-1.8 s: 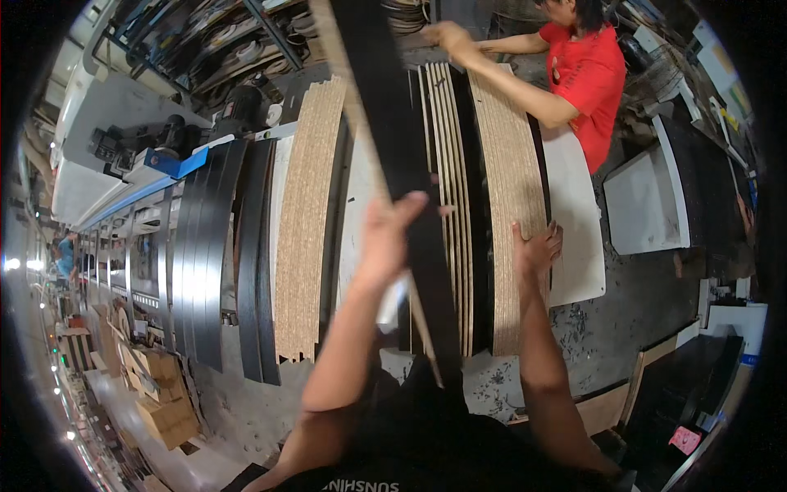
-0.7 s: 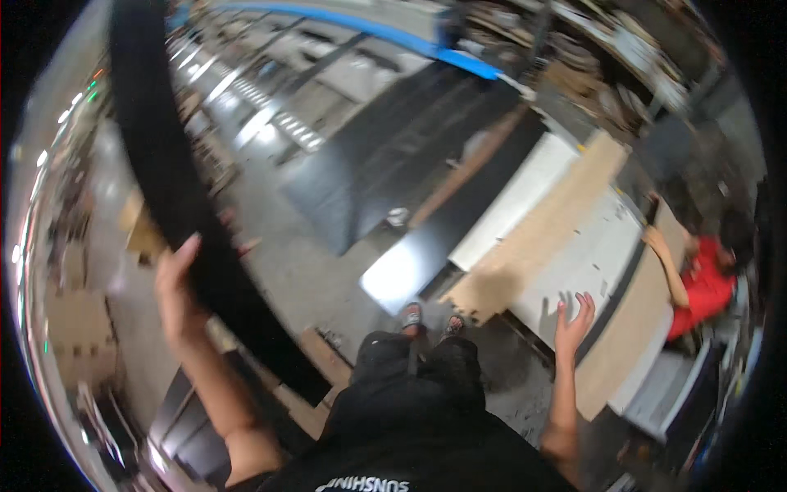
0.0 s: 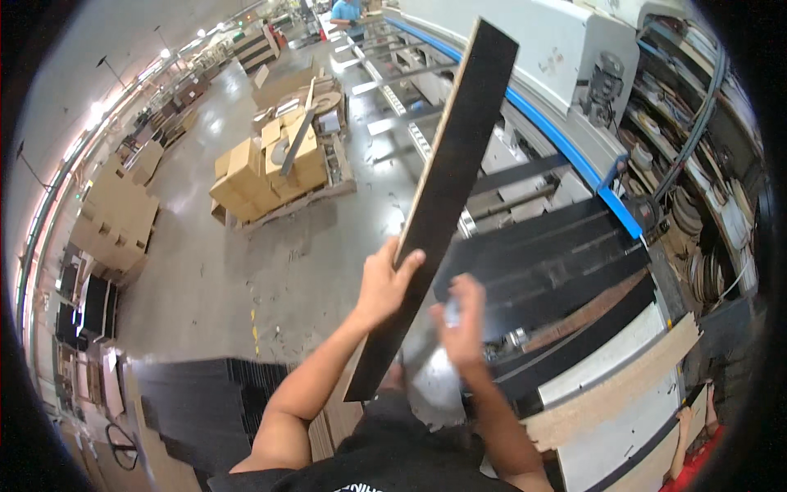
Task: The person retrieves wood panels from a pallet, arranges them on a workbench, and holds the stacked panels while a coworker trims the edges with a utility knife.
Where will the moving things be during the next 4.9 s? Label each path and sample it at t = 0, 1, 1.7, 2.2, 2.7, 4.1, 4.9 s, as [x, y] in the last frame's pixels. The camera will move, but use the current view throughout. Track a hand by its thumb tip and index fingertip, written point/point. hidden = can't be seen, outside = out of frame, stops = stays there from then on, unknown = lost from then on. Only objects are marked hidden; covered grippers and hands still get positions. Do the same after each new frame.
long black panel: [440, 203] [335, 129] [302, 127] [291, 129] [304, 127] hidden hidden
left hand: [421, 255]/[409, 248] [322, 201]/[319, 199] [276, 198]/[265, 183] [287, 166]/[275, 165] [304, 157]/[293, 157] [347, 186]/[355, 185] [469, 330]/[493, 313]
right hand: [430, 305]/[460, 275] [319, 64]/[327, 67] [316, 79]/[321, 76] [319, 131]/[326, 132] [349, 182]/[357, 190] [330, 250]/[334, 256] [481, 375]/[479, 407]

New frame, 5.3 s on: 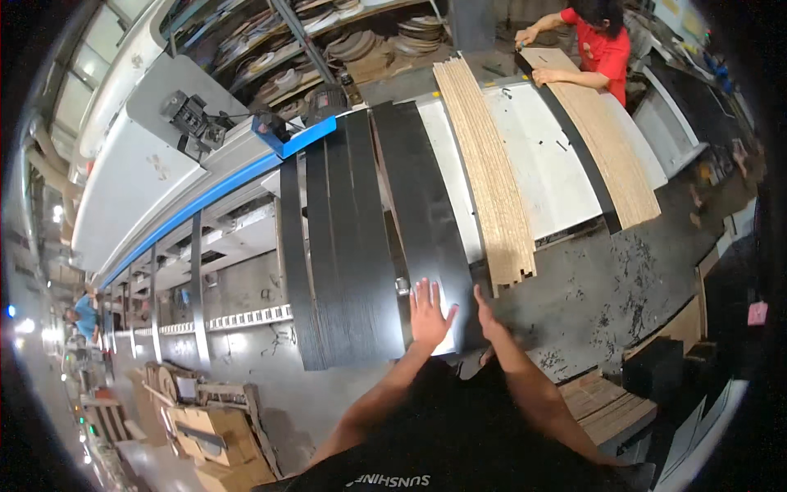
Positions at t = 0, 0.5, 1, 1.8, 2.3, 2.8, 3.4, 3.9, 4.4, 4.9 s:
bundle of black wood-edged panels: [424, 215] [425, 213] [431, 200] [435, 197] [434, 204] [445, 203] [437, 202] [442, 206] [449, 206] [458, 192]
left hand: [455, 307]/[432, 283] [440, 302]/[411, 289] [442, 293]/[437, 299] [458, 289]/[434, 284] [448, 274]/[442, 269] [453, 288]/[446, 280] [442, 282]/[433, 275] [461, 282]/[452, 277] [473, 279]/[449, 277] [493, 259]/[460, 256]
right hand: [478, 285]/[483, 292] [456, 311]/[461, 311] [472, 301]/[475, 307] [458, 314]/[461, 302] [454, 320]/[457, 305] [459, 334]/[465, 317] [490, 249]/[522, 211] [484, 250]/[522, 211] [511, 246]/[542, 203] [512, 247]/[541, 207]

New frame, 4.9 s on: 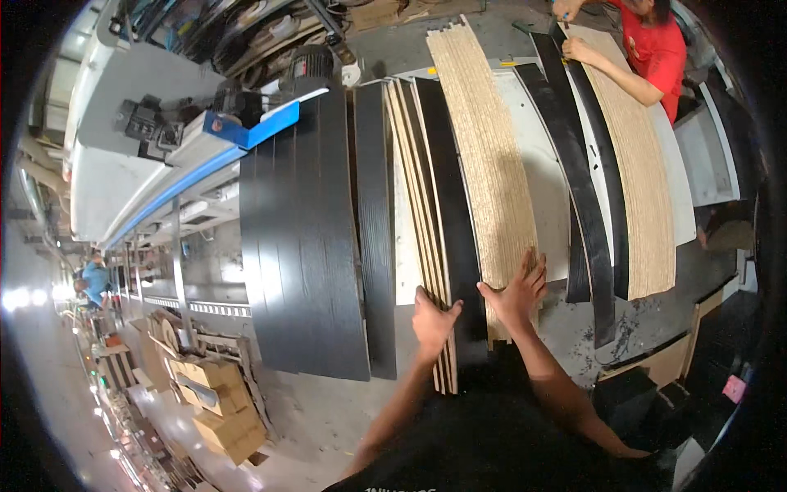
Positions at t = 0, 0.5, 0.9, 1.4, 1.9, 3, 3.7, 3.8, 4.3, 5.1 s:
bundle of black wood-edged panels: [433, 215] [447, 216] [447, 232] [431, 229] [402, 204] [448, 176] hidden hidden hidden hidden
small bundle of black panels: [375, 228] [375, 228] [375, 228] [375, 228] [375, 228] [375, 228] [403, 209] [403, 210] [389, 206] [431, 190]
left hand: [458, 301]/[423, 289] [483, 301]/[444, 280] [475, 293]/[444, 282] [454, 293]/[419, 279] [428, 270]/[399, 259] [398, 252]/[366, 234] [410, 288]/[378, 281] [410, 288]/[382, 281] [403, 283]/[391, 290] [367, 258]/[326, 245]
right hand: [486, 287]/[532, 250] [499, 274]/[534, 246] [509, 355]/[498, 349] [465, 354]/[459, 349] [451, 337]/[446, 351] [496, 270]/[535, 244] [414, 314]/[423, 310] [401, 327]/[418, 317] [403, 338]/[429, 311] [593, 228]/[631, 222]

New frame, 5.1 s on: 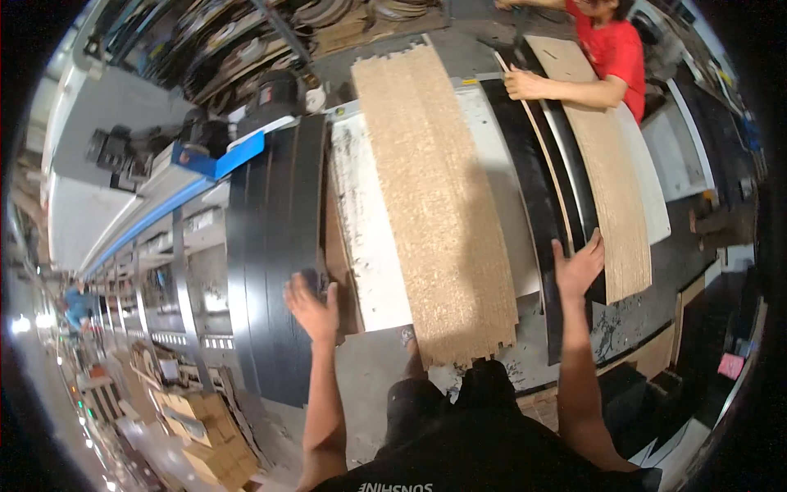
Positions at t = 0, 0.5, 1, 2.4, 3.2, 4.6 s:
long black panel: [307, 246] [316, 236] [335, 214] hidden hidden hidden
few long black panels: [541, 197] [544, 199] [532, 189] [544, 235] [502, 225] [126, 440]
left hand: [337, 286]/[297, 275] [328, 319]/[295, 301] [355, 272]/[342, 259] [339, 333]/[294, 320] [564, 397]/[554, 323] [215, 451]/[214, 450]
right hand: [561, 239]/[600, 229] [557, 242]/[585, 230] [532, 265]/[563, 250] [551, 374]/[583, 341] [547, 382]/[579, 335] [155, 443]/[159, 434]

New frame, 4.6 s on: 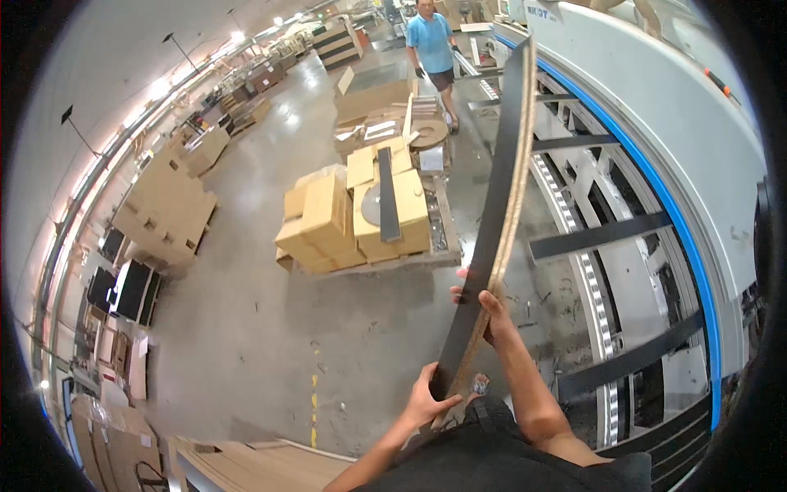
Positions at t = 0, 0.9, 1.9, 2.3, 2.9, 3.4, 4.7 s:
few long black panels: [504, 221] [367, 147] hidden hidden hidden outside hidden
left hand: [461, 395]/[438, 363] [388, 217]/[370, 222] [497, 325]/[509, 320] [512, 401]/[521, 400] outside outside outside
right hand: [483, 292]/[471, 268] [513, 398]/[519, 404] [439, 416]/[438, 416] outside outside outside outside

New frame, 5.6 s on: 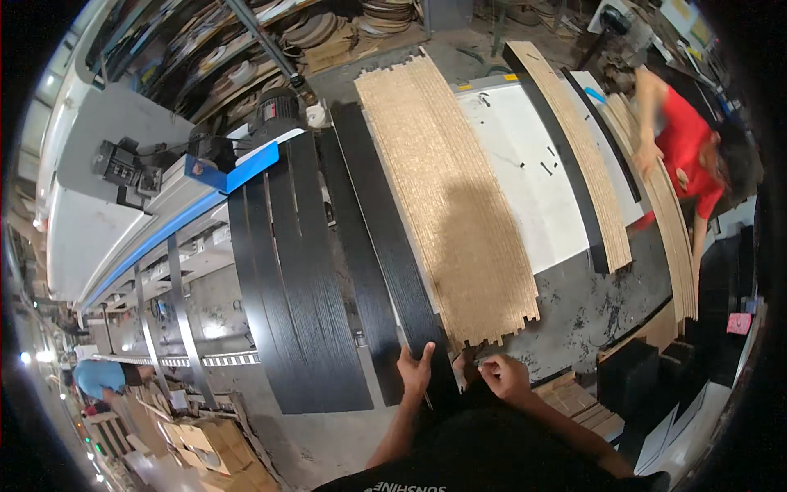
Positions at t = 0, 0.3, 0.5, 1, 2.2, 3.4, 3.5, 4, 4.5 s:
wide stack of wood-edged panels: [453, 194] [448, 197] [448, 197] [448, 204] [433, 189] [516, 170] stops
small bundle of black panels: [387, 246] [377, 217] [389, 220] [406, 224] hidden hidden hidden hidden hidden
left hand: [431, 342]/[421, 337] [419, 303]/[402, 313] [424, 288]/[410, 301] [350, 323]/[313, 322] [375, 196]/[371, 194] [333, 273]/[306, 269] [303, 303]/[276, 306] [398, 308]/[365, 304] [395, 309]/[369, 302]
right hand: [479, 369]/[488, 362] [499, 296]/[525, 274] [500, 267]/[532, 250] [495, 266]/[531, 253] [493, 290]/[514, 259] [492, 287]/[503, 257] [446, 312]/[455, 283] [424, 310]/[447, 304] [415, 324]/[424, 317]

